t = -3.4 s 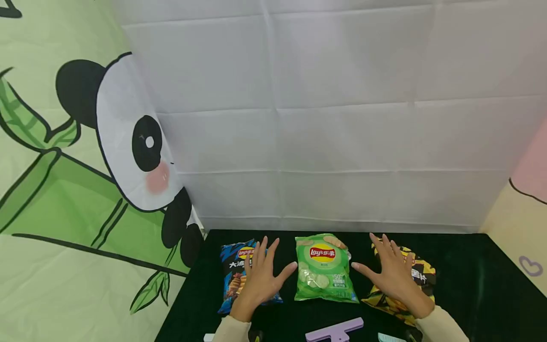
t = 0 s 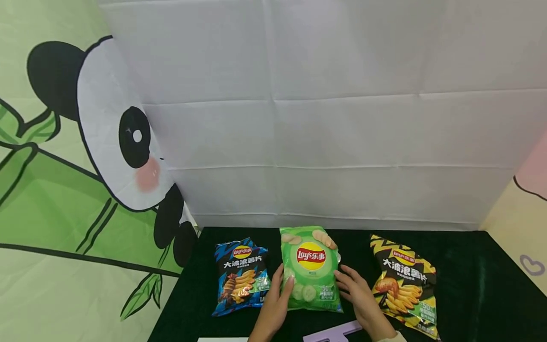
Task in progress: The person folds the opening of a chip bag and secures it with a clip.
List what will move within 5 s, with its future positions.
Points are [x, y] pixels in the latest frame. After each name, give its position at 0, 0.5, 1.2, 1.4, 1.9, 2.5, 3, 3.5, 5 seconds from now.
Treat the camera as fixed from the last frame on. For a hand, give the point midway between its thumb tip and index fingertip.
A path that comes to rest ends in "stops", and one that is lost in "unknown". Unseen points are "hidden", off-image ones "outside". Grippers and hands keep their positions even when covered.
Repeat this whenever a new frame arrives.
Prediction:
green Lay's chip bag: [311, 270] [302, 277] [294, 291] [292, 291] [292, 294] [293, 296] [298, 297] stops
left hand: [280, 268] [266, 278] [244, 262] [257, 251] [290, 246] [292, 249] [293, 249] [294, 248] [288, 253]
right hand: [332, 266] [323, 271] [313, 277] [311, 276] [311, 279] [311, 278] [316, 276] stops

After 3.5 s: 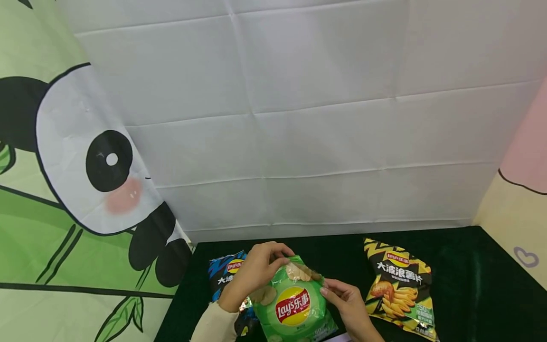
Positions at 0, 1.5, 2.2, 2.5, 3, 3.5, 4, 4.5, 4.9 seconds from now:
purple bag clip: [338, 338] [338, 338] [338, 338] [338, 338] [338, 338] [338, 338] [338, 338] outside outside
left hand: [284, 258] [278, 264] [285, 275] [284, 272] stops
right hand: [312, 282] [313, 286] [314, 285] [314, 287] [314, 287] [323, 297] [323, 326] [326, 339] outside

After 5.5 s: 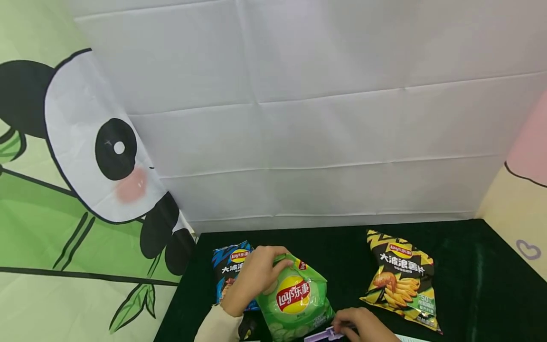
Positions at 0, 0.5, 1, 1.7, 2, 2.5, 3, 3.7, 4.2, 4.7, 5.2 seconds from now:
green Lay's chip bag: [295, 299] [294, 300] [295, 302] [295, 301] [294, 303] [292, 307] stops
purple bag clip: [326, 334] [329, 332] [337, 335] [333, 284] [327, 276] [314, 279] [312, 276] [313, 281] [315, 280] [311, 279] [310, 278]
left hand: [286, 260] [286, 262] [285, 263] [285, 265] [285, 267] [283, 271] [284, 268] [289, 269] [292, 268] [291, 265] [288, 265]
right hand: [328, 331] [322, 329] [326, 334] [332, 288] [327, 279] [315, 280] [315, 280] [315, 276] [315, 272] [313, 271] [308, 276]

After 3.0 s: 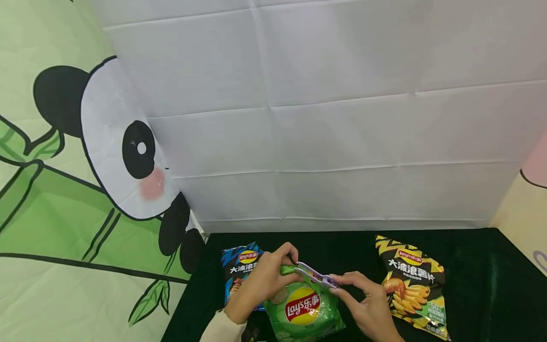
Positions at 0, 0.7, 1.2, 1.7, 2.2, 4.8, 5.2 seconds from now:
green Lay's chip bag: [303, 308] [305, 310] [306, 310] [303, 310] [301, 310] [308, 294] [315, 281]
purple bag clip: [320, 277] [321, 282] [323, 282] [320, 281] [319, 279] [327, 266] [334, 251]
left hand: [293, 268] [298, 269] [301, 268] [300, 266] [297, 265] [283, 316] [286, 296]
right hand: [323, 281] [324, 278] [324, 274] [321, 273] [316, 278] [319, 307] [326, 291]

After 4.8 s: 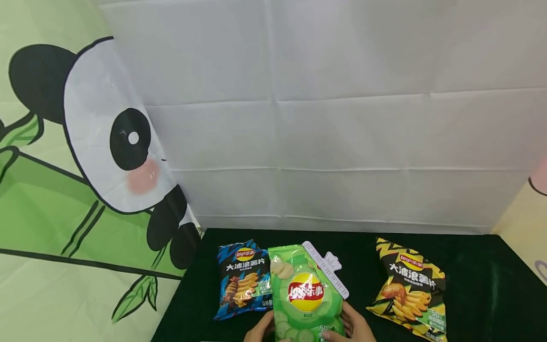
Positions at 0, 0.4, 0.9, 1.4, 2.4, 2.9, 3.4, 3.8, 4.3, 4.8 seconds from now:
green Lay's chip bag: [306, 297] [314, 283] [321, 270] [324, 270] [321, 278] stops
purple bag clip: [327, 268] [333, 253] [340, 241] [342, 245] [339, 255] stops
left hand: [279, 319] [283, 298] [291, 282] [295, 277] [293, 287] [297, 287] [310, 279] [341, 274] [375, 277] [383, 285]
right hand: [316, 311] [324, 294] [335, 276] [340, 273] [336, 281] [336, 283] [345, 294] [381, 281] [423, 279] [440, 292]

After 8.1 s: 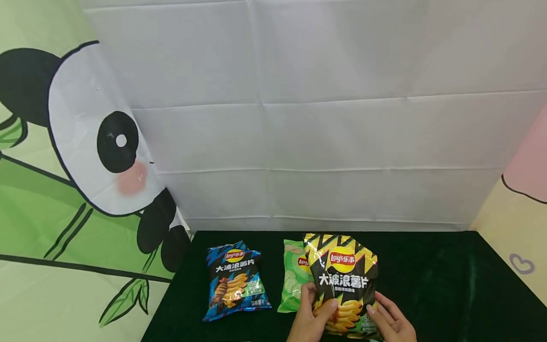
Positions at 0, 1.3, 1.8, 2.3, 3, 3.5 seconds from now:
yellow and black Lay's chip bag: [342, 288] [307, 331] [307, 332] [308, 331] [316, 320] [317, 320]
left hand: [321, 289] [284, 313] [274, 309] [278, 257] [310, 271] [313, 269]
right hand: [361, 295] [332, 323] [328, 296] [329, 297] [334, 288] [337, 284]

